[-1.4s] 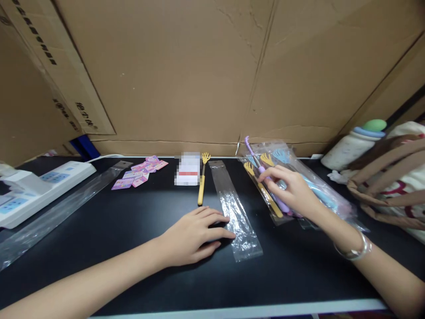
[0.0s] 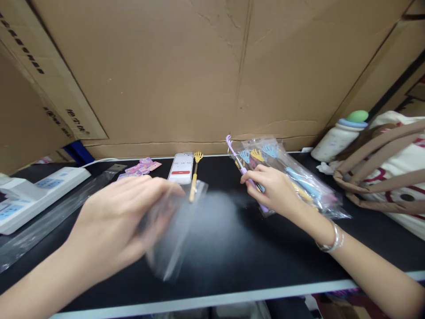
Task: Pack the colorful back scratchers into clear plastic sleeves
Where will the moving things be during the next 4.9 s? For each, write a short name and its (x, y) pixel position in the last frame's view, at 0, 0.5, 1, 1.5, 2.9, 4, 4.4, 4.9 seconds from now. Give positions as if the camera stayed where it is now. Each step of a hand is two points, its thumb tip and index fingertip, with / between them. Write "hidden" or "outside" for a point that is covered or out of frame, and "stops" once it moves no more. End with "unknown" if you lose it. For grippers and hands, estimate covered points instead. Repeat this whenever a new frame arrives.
clear plastic sleeve: (171, 229) (172, 217) (170, 220) (170, 224) (166, 217) (159, 213) (159, 213) (157, 220)
purple back scratcher: (246, 174) (243, 169) (232, 172) (241, 176) (243, 184) (245, 204) (239, 206) (239, 209)
left hand: (173, 208)/(179, 200) (210, 235)/(213, 211) (209, 232)/(213, 204) (206, 227)/(212, 208) (207, 227)/(210, 212) (201, 213)/(203, 198) (202, 214)/(205, 197) (204, 232)/(210, 206)
right hand: (250, 182)/(244, 183) (246, 179)/(239, 179) (235, 182)/(240, 178) (241, 174)/(235, 177) (239, 176)/(231, 186) (252, 206)/(252, 210) (246, 206)/(245, 210) (244, 208)/(243, 212)

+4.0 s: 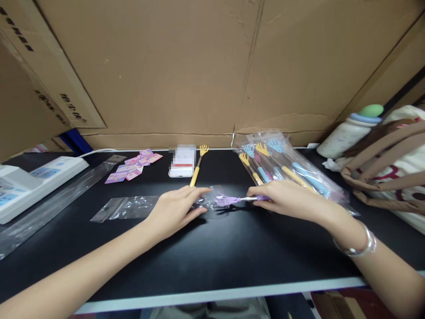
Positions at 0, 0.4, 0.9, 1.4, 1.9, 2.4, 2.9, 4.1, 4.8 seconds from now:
purple back scratcher: (251, 199) (244, 201) (244, 204) (244, 207) (239, 201) (239, 201) (236, 202) (230, 208) (226, 211)
left hand: (205, 207)/(207, 192) (205, 208)/(209, 191) (208, 226)/(214, 200) (195, 227)/(211, 207) (201, 213)/(211, 196) (202, 211)/(210, 191) (203, 213)/(210, 191) (195, 209)/(207, 195) (206, 224)/(213, 193)
right hand: (258, 202)/(257, 205) (251, 201)/(249, 205) (250, 204)/(248, 207) (250, 207)/(249, 209) (248, 201)/(247, 202) (247, 201)/(243, 202) (242, 201)/(236, 201) (235, 208)/(230, 207) (234, 213)/(225, 204)

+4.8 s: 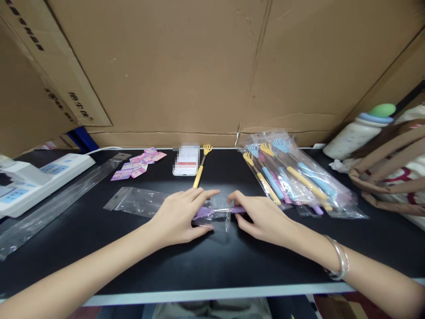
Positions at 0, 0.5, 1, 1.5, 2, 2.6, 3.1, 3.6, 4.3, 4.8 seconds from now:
clear plastic sleeve: (167, 205) (169, 190) (174, 192) (172, 200) (165, 212) (170, 205) (168, 211) (166, 209) (172, 217) (167, 215)
purple back scratcher: (230, 211) (228, 201) (226, 198) (225, 202) (223, 206) (215, 198) (206, 211) (194, 208) (184, 217) (178, 215)
left hand: (210, 223)/(217, 193) (206, 213)/(216, 184) (203, 203)/(207, 186) (207, 209)/(210, 186) (205, 208)/(208, 198) (201, 200)/(204, 192) (207, 209)/(209, 200) (203, 198)/(205, 193) (210, 214)/(211, 204) (206, 205)/(206, 200)
right hand: (238, 213)/(229, 204) (238, 205)/(233, 199) (238, 201)/(233, 198) (241, 207)/(230, 198) (239, 207)/(230, 197) (242, 195)/(240, 196) (232, 213)/(228, 211) (240, 195)/(225, 200) (230, 215)/(232, 212) (231, 210)/(232, 209)

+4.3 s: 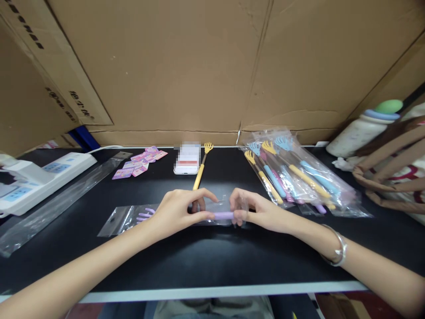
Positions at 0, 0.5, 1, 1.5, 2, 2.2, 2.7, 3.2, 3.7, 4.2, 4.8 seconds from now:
clear plastic sleeve: (174, 215) (169, 213) (168, 209) (168, 206) (169, 209) (168, 207) (168, 207) (168, 207) (167, 206) (168, 207) (168, 210)
purple back scratcher: (186, 215) (180, 213) (179, 209) (178, 208) (179, 212) (177, 208) (174, 209) (172, 210) stops
left hand: (211, 213)/(213, 203) (208, 204)/(208, 198) (204, 194)/(203, 192) (208, 204)/(207, 191) (212, 222)/(215, 206) (210, 212)/(211, 199) (209, 210)/(209, 197) (212, 206)/(208, 195) (209, 202)/(207, 192) (209, 205)/(207, 195) (214, 206)/(210, 196)
right hand: (232, 214)/(234, 211) (233, 209)/(233, 208) (233, 209)/(224, 206) (233, 217)/(222, 206) (233, 225)/(222, 208) (234, 216)/(225, 205) (235, 222)/(221, 206) (234, 226)/(219, 208) (235, 225)/(217, 207) (231, 228)/(213, 209) (230, 206)/(227, 211)

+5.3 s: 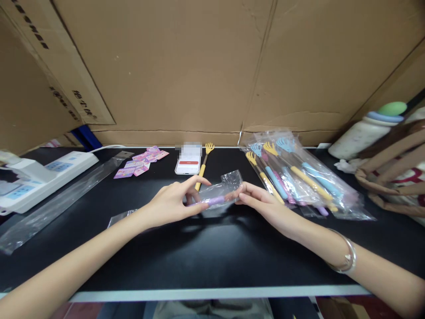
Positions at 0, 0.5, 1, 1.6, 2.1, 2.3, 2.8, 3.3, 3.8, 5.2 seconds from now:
clear plastic sleeve: (177, 208) (179, 209) (178, 211) (187, 215) (211, 184) (240, 160) (246, 175) (226, 187) (221, 183) (219, 182)
purple back scratcher: (179, 210) (183, 211) (182, 210) (191, 213) (215, 185) (243, 160) (241, 169) (223, 178) (220, 181) (219, 181)
left hand: (207, 205)/(208, 190) (204, 206)/(205, 194) (205, 208)/(207, 193) (217, 214)/(216, 194) (203, 191)/(201, 182) (187, 169)/(186, 155) (210, 205)/(216, 206) (213, 208)/(219, 207) (217, 221)/(219, 208) (212, 204)/(211, 206)
right hand: (238, 193)/(234, 200) (240, 189)/(237, 195) (240, 189)/(237, 189) (232, 206)/(227, 198) (251, 175)/(248, 174) (275, 157)/(273, 154) (256, 180)/(250, 179) (233, 203)/(230, 200) (232, 213)/(231, 207) (230, 204)/(235, 207)

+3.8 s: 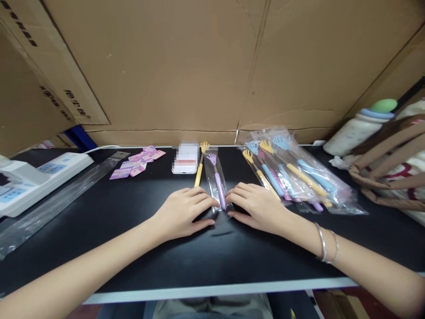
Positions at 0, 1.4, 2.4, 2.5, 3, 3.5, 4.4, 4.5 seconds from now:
left hand: (215, 219)/(217, 207) (210, 203)/(208, 205) (212, 204)/(215, 199) (212, 203)/(215, 199) (212, 204)/(212, 198) (212, 208)/(210, 201) (212, 209)/(214, 208) (213, 209)/(214, 208)
right hand: (229, 211)/(228, 205) (227, 202)/(232, 204) (229, 200)/(224, 197) (229, 199)/(223, 197) (228, 202)/(225, 199) (227, 207)/(226, 199) stops

